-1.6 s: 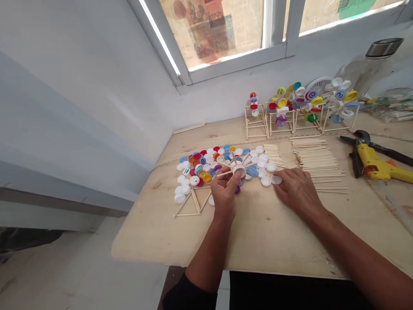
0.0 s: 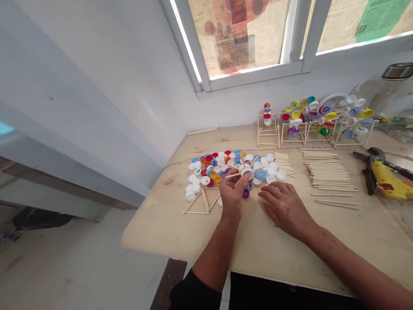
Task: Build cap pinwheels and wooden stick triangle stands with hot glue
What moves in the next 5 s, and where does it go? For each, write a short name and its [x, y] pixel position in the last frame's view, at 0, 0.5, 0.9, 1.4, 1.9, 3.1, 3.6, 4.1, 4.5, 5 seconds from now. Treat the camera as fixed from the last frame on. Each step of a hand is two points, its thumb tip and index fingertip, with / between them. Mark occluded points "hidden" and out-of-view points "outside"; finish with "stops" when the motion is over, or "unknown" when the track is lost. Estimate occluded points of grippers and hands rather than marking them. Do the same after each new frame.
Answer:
white cap hub with wooden spokes: [247, 173] [245, 174] [245, 173] [249, 174] [252, 176] [259, 178] [260, 179] [260, 179] [264, 181] [268, 184]
white bottle cap: [283, 187] [283, 188] [283, 188] [283, 188] [283, 188] [284, 187] [284, 187] [290, 181] [292, 176] [287, 181]
purple bottle cap: [246, 193] [251, 195] [255, 197] [264, 199] stops
translucent pale blue bottle cap: [249, 185] [254, 187] [257, 188] [264, 190] [264, 190] [264, 190] [264, 190] [264, 190] hidden hidden
left hand: [248, 175]/[241, 172] [247, 175]/[240, 174] [248, 175]/[242, 174] [250, 175]/[242, 173] [254, 178]/[248, 175] [261, 180]/[254, 177] [262, 181]/[255, 177] [263, 181]/[256, 177] [266, 183]/[259, 179] [271, 186]/[264, 182]
right hand: [266, 202]/[259, 197] [249, 199]/[246, 199] [260, 200]/[257, 201] [281, 192]/[276, 193] [292, 183]/[291, 185] [286, 192]/[284, 187] [285, 191]/[282, 186] [291, 185]/[287, 180] [294, 179]/[289, 176] [289, 185]/[284, 180]

